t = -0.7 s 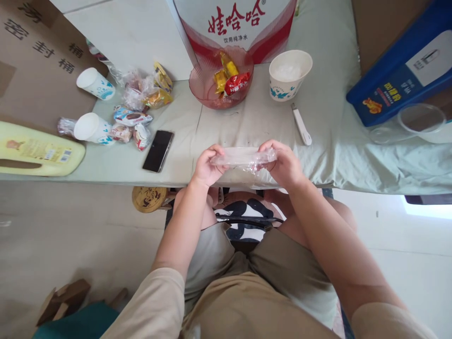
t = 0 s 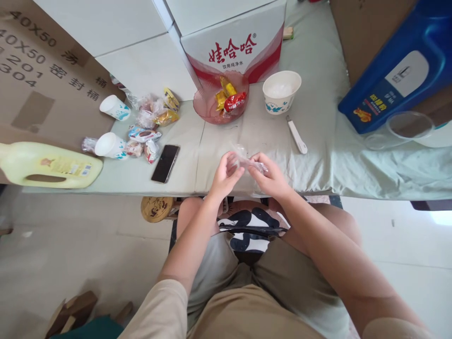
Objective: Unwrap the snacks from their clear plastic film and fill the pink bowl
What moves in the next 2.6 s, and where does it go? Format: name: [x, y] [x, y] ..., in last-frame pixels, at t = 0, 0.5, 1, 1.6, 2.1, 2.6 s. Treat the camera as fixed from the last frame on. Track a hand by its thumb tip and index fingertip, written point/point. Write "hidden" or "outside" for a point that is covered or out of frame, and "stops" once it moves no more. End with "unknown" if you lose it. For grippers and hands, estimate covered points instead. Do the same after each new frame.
small clear plastic film: [244, 161] [256, 147] hidden hidden hidden hidden
left hand: [242, 167]/[236, 157] [257, 153]/[251, 146] [275, 93]/[284, 86] [284, 96]/[293, 86] [253, 149]/[239, 158] [233, 142]/[222, 152]
right hand: [249, 166]/[250, 168] [264, 152]/[267, 148] [268, 139]/[264, 138] [273, 139]/[268, 136] [269, 124]/[269, 124] [264, 114]/[268, 110]

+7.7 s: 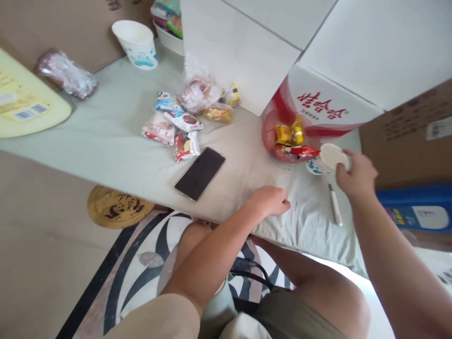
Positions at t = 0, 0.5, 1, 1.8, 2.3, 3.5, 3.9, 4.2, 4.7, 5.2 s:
red and white snack packet: [186, 146] [189, 148] [318, 188] [297, 184] [292, 181] [294, 200] [288, 204] [287, 194] stops
clear plastic film sheet: [186, 146] [187, 149] [311, 188] [306, 185] [301, 182] [304, 202] [296, 207] [303, 200] [299, 199] [292, 192]
white utility knife: hidden hidden hidden [340, 200] [329, 194] [331, 201] stops
right hand: [337, 166]/[336, 154] [195, 165]/[183, 150] [263, 196]/[263, 181] [336, 206]/[341, 200] [341, 203]/[327, 200] [309, 209]/[310, 195] [304, 213]/[297, 204] [316, 213]/[317, 212] [310, 206]/[310, 206] [318, 203]/[317, 202]

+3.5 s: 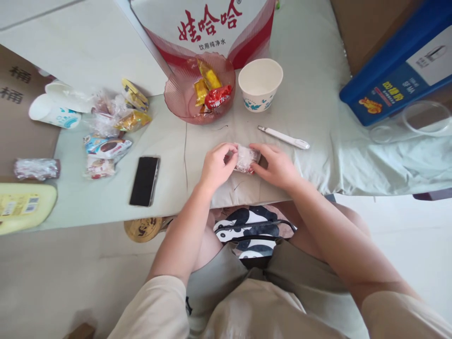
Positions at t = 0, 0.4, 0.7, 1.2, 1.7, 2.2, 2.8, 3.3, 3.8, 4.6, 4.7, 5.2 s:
red and white snack packet: [244, 159] [240, 168] [231, 160] [231, 162] [230, 161] [234, 158] [225, 163] [224, 159] [219, 162] [225, 165] [225, 164] [231, 166]
clear plastic film sheet: [244, 159] [240, 168] [241, 158] [237, 159] [225, 157] [246, 151] [226, 157] [220, 158] [218, 163] [227, 162] [227, 160] [230, 168]
left hand: [236, 156]/[239, 154] [235, 175]/[239, 156] [221, 165]/[224, 152] [226, 165]/[227, 160] [171, 140]/[176, 159] [228, 169]/[221, 166] [213, 149]/[221, 153] [202, 143]/[197, 154] [215, 166]/[206, 165] unknown
right hand: [253, 164]/[245, 149] [252, 170]/[238, 165] [260, 163]/[258, 162] [256, 159]/[254, 159] [265, 150]/[263, 149] [281, 143]/[276, 136] [231, 179]/[227, 162] [237, 179]/[233, 181] [236, 177]/[228, 178] [253, 154]/[257, 156] [256, 152]/[260, 154] [241, 172]/[237, 166]

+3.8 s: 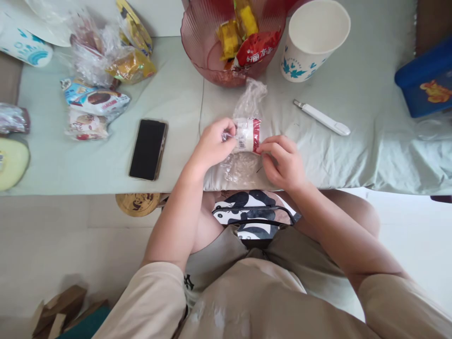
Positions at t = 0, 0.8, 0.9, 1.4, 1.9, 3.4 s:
red and white snack packet: [246, 135] [252, 140] [252, 138] [260, 142] [255, 148] [255, 146]
clear plastic film sheet: [245, 137] [256, 137] [256, 134] [259, 145] [257, 139] [258, 136]
right hand: [266, 155]/[256, 155] [292, 129]/[294, 134] [295, 128]/[297, 132] [271, 151]/[266, 143] [298, 129]/[297, 139] [303, 123]/[304, 133]

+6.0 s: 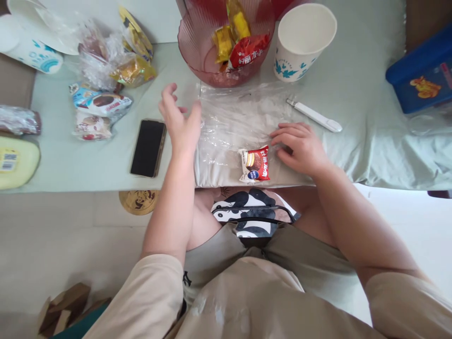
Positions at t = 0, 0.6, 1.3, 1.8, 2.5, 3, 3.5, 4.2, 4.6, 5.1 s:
red and white snack packet: [254, 164] [254, 164] [258, 167] [250, 120] [248, 116] [247, 116] [247, 117] [248, 118] [248, 116] [250, 115]
clear plastic film sheet: [242, 127] [242, 127] [242, 127] [242, 127] [242, 127] [246, 130] [246, 131] [250, 134] stops
right hand: [280, 150]/[265, 146] [273, 167]/[261, 147] [286, 160]/[270, 157] [265, 157]/[260, 154] [269, 164]/[269, 144] [291, 143]/[290, 135] [280, 144]/[278, 123] [293, 142]/[297, 145] [272, 157]/[272, 156] [286, 160]/[286, 158]

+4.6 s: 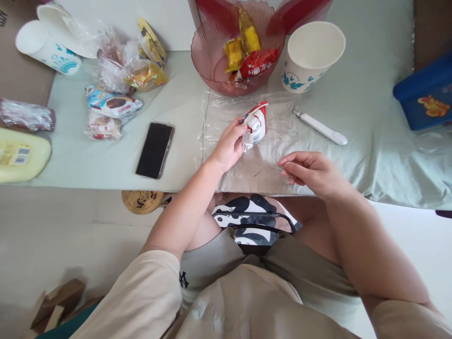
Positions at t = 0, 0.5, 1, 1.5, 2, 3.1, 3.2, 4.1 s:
red and white snack packet: [255, 124] [256, 123] [276, 145] [316, 110] outside [266, 29] stops
clear plastic film sheet: [253, 143] [253, 144] [254, 132] [241, 134] [238, 138] [253, 147] [261, 146] [263, 158]
left hand: [248, 120]/[250, 118] [249, 121]/[252, 120] [268, 136]/[271, 141] [284, 156]/[277, 161] [283, 172]/[276, 169] [236, 188]/[246, 175] [227, 173]/[236, 171] [221, 141]/[217, 144]
right hand: [277, 167]/[276, 165] [291, 170]/[291, 168] [279, 155]/[280, 139] [305, 119]/[320, 104] outside [302, 165]/[296, 164] [309, 164]/[306, 161] [323, 157]/[312, 160]

